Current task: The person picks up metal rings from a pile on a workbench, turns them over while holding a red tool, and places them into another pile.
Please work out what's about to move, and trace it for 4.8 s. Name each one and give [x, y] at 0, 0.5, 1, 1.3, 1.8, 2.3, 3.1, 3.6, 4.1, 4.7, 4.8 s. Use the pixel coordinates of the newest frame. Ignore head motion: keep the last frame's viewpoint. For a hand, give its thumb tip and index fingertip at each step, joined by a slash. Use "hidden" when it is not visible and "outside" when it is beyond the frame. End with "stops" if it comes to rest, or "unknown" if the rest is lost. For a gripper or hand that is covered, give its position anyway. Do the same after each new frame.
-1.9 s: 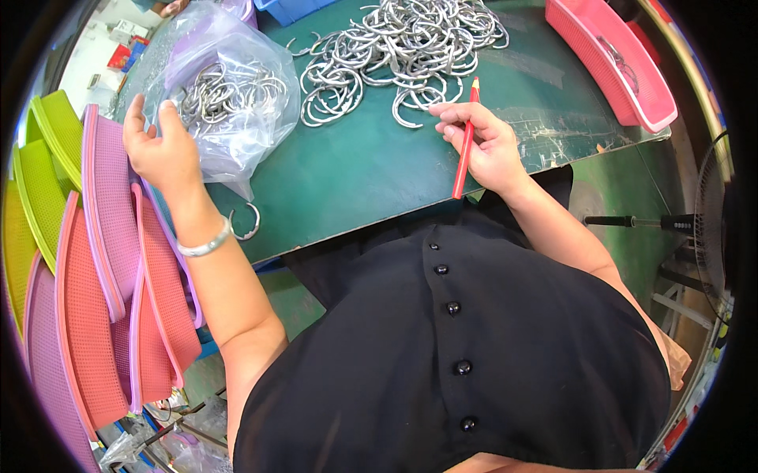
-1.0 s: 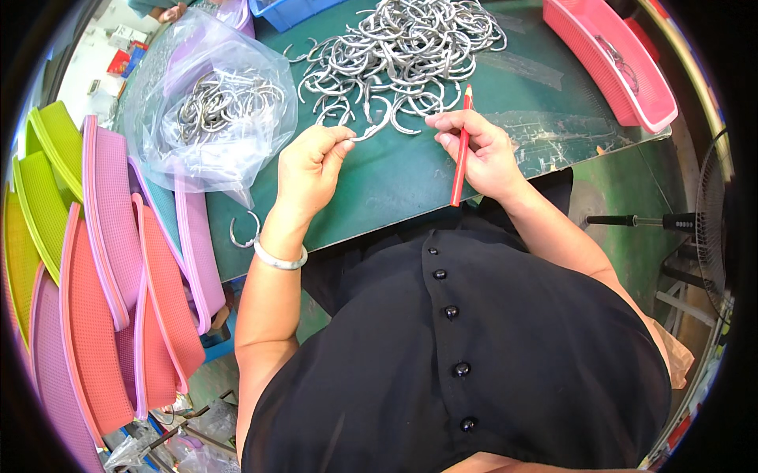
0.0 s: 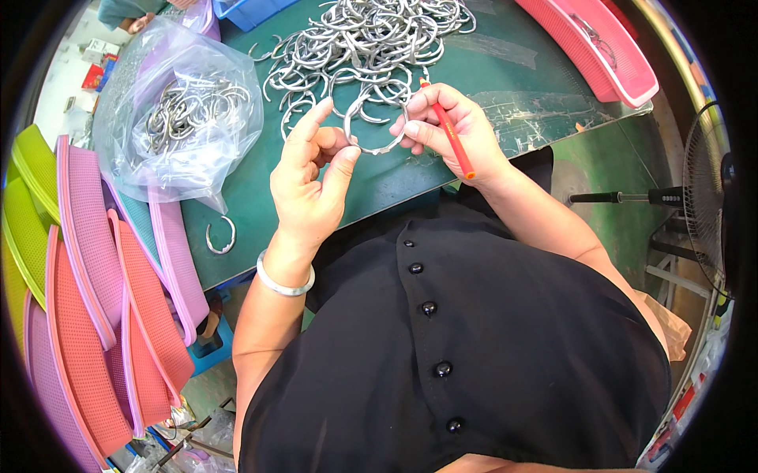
red grease pencil: [448, 129] [449, 141] [425, 160] [430, 156] [446, 134] [447, 125] [440, 130] [444, 144] [443, 132] stops
open silver metal ring: [377, 127] [383, 133] [368, 140] [374, 137] [381, 128] [374, 124] [376, 133] [380, 138] [280, 115] hidden hidden
left hand: [355, 151]/[329, 105] [351, 157]/[329, 113] [361, 145]/[360, 119] [371, 148]/[377, 130] [366, 149]/[373, 137] [357, 148]/[356, 133] [351, 153]/[352, 136] [350, 164]/[349, 135] [270, 147]/[231, 110] [290, 133]/[285, 117] [296, 151]/[296, 136]
right hand: [409, 123]/[411, 114] [415, 133]/[417, 115] [391, 169]/[387, 144] [394, 159]/[393, 133] [405, 125]/[404, 101] [413, 112]/[408, 98] [415, 119]/[406, 106] [424, 143]/[419, 136] [431, 131]/[424, 117] stops

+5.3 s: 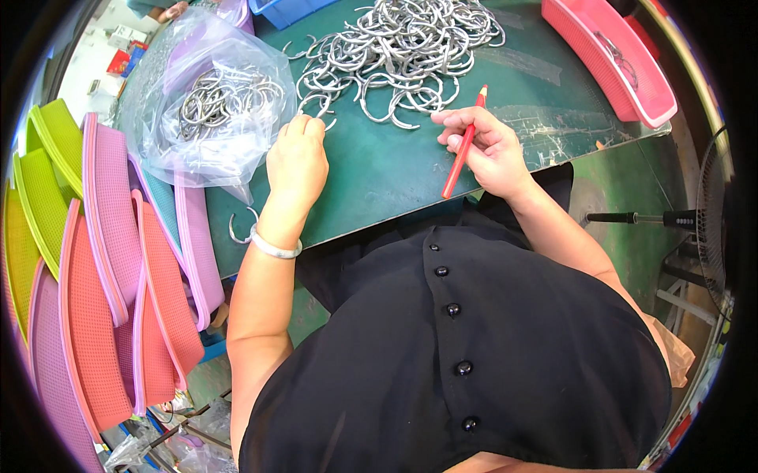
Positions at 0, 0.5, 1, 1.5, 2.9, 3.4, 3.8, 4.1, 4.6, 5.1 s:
red grease pencil: [465, 142] [464, 143] [461, 145] [451, 141] [452, 142] [457, 142] [453, 151] [461, 151] [468, 148] [468, 150]
open silver metal ring: [316, 114] [328, 107] [375, 120] [359, 123] [397, 135] [401, 134] [403, 142] [404, 139] [417, 141] [430, 145]
left hand: [319, 135]/[320, 131] [329, 140]/[333, 136] [339, 132]/[347, 132] [335, 121]/[342, 120] [355, 130]/[370, 129] [363, 133]/[375, 131] [376, 138]/[389, 132] [376, 140]/[390, 131] [385, 165]/[390, 145] [402, 177]/[406, 157]
right hand: [452, 139]/[448, 125] [451, 140]/[443, 126] [448, 142]/[438, 129] [437, 138]/[428, 123] [429, 142]/[426, 121] [433, 145]/[429, 114] [426, 157]/[423, 123] [431, 152]/[428, 120] [445, 133]/[436, 119] [445, 137]/[437, 124]

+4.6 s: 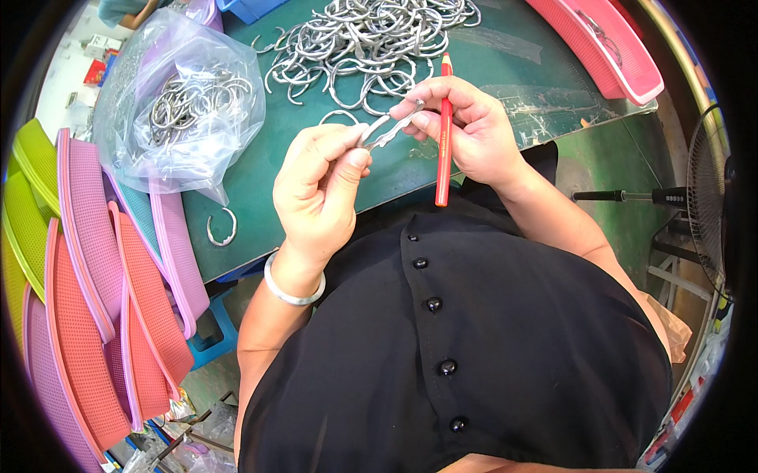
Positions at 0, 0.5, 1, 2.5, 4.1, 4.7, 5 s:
red grease pencil: [445, 130] [446, 132] [456, 130] [443, 130] [433, 119] [441, 116] [445, 115]
open silver metal ring: [390, 125] [404, 129] [405, 143] [367, 120] hidden hidden hidden
open silver metal ring: [339, 127] [339, 127] [339, 127] [339, 127] [367, 106] [378, 126] [377, 125]
left hand: [357, 153]/[361, 132] [375, 165]/[377, 143] [370, 186]/[391, 170] [325, 129]/[335, 125] [360, 138]/[370, 131] [338, 133]/[356, 129] [338, 135]/[355, 134]
right hand: [419, 116]/[410, 102] [420, 120]/[411, 107] [430, 126]/[422, 109] [413, 118]/[404, 100] [402, 112]/[398, 93] [410, 110]/[401, 91] [414, 104]/[403, 89]

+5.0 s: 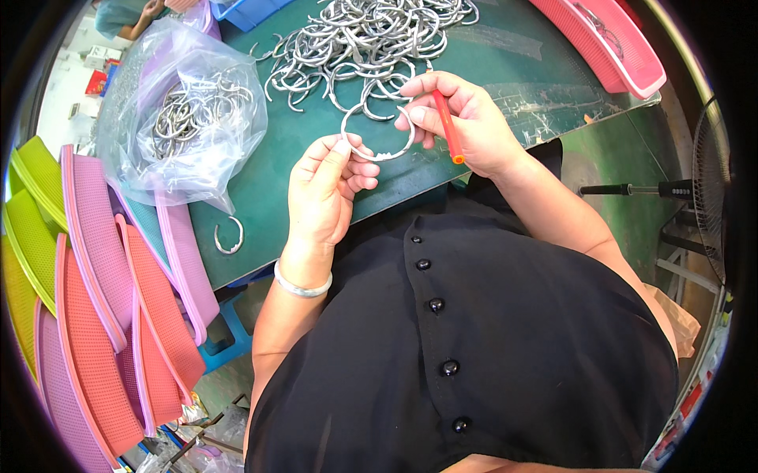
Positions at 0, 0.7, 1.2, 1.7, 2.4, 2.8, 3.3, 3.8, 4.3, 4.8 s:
red grease pencil: [445, 118] [450, 126] [453, 142] [430, 177] [443, 159] [452, 125] [448, 125] [433, 136] [431, 138] [458, 118]
open silver metal ring: [378, 131] [375, 126] [375, 141] [355, 158] [369, 153] [184, 128] hidden hidden hidden hidden
open silver metal ring: hidden hidden [348, 94] [348, 94] [348, 94] [348, 94] [347, 93] [373, 108] [384, 119] [374, 122]
left hand: [339, 142]/[356, 141] [345, 151]/[354, 143] [342, 158]/[346, 142] [342, 151]/[349, 133] [328, 151]/[333, 130] [171, 141]/[162, 123] [346, 121]/[343, 102] [374, 113]/[377, 111] [378, 123]/[391, 118] [350, 141]/[361, 130]
right hand: [414, 109]/[402, 94] [414, 125]/[403, 93] [418, 137]/[414, 109] [409, 180]/[384, 169] [424, 157]/[404, 151] [433, 117]/[423, 105] [433, 117]/[422, 104] [414, 135]/[408, 114] [405, 127]/[404, 116] [416, 105]/[406, 103]

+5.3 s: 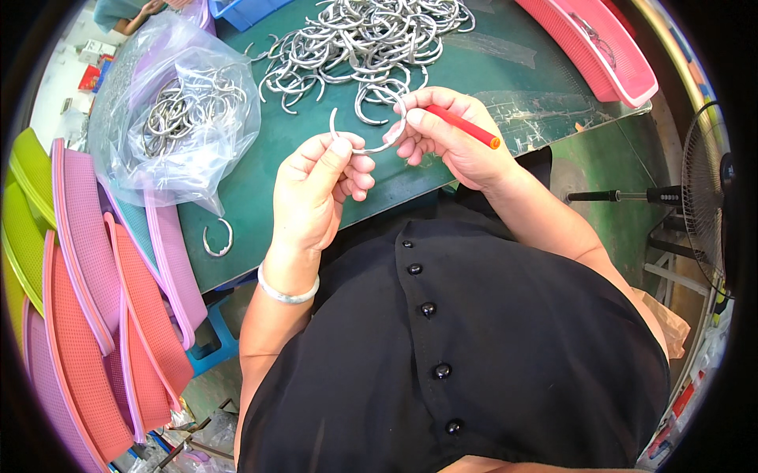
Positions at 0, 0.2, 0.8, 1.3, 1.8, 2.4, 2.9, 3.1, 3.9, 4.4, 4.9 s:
red grease pencil: [462, 125] [457, 133] [448, 146] [453, 144] [456, 138] [458, 143] [446, 149] [420, 167] [423, 163] [438, 141] [440, 142]
open silver metal ring: [368, 125] [375, 130] [388, 138] [369, 131] [367, 126] [371, 127] [372, 127] [360, 138] [316, 165] [138, 120] hidden
left hand: [340, 141]/[358, 142] [362, 158]/[371, 156] [387, 177]/[382, 179] [339, 137]/[357, 148] [323, 133]/[346, 141] [326, 133]/[347, 142] [336, 138]/[360, 136] [340, 136]/[363, 132] [332, 136]/[354, 137] [129, 121]/[131, 117] [323, 77]/[321, 67]
right hand: [415, 114]/[398, 109] [413, 118]/[396, 115] [410, 132]/[397, 122] [409, 132]/[400, 132] [410, 125]/[403, 130] [413, 126]/[406, 131] [409, 137]/[407, 132] [395, 161]/[393, 151] [403, 158]/[398, 148] [421, 131]/[416, 121] [421, 134]/[415, 122]

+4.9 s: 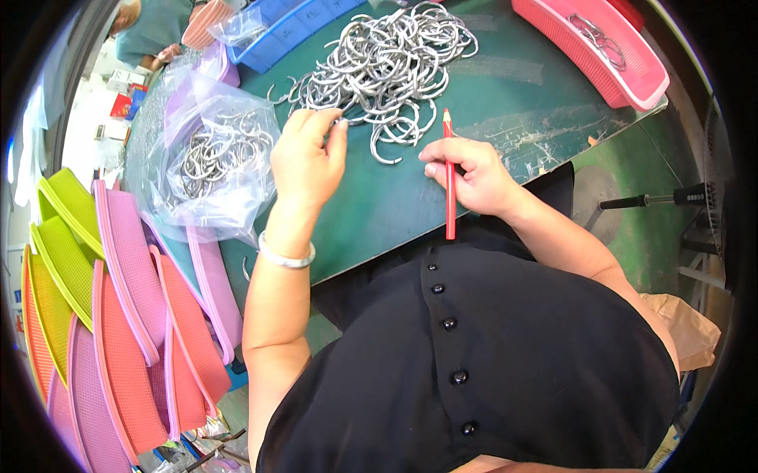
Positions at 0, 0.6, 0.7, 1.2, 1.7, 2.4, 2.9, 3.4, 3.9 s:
red grease pencil: [450, 175] [447, 178] [445, 178] [448, 179] [450, 175] [462, 167] [476, 153] [474, 150] [464, 169]
open silver metal ring: hidden [353, 33] [353, 32] [348, 69] [313, 102] [377, 134] [411, 161] [409, 159] [406, 169]
left hand: [335, 123]/[332, 114] [351, 32]/[340, 29] [347, 32]/[340, 31] [333, 81]/[332, 71] [314, 131]/[308, 124] [356, 155]/[366, 149] [385, 185]/[396, 176] [382, 176]/[369, 144] [389, 180]/[388, 153]
right hand: [432, 169]/[425, 158] [429, 172]/[428, 164] [429, 172]/[426, 164] [430, 173]/[429, 164] [432, 171]/[428, 161] [437, 158]/[432, 148] [443, 147]/[438, 134] [439, 146]/[436, 135] [423, 167]/[422, 150]

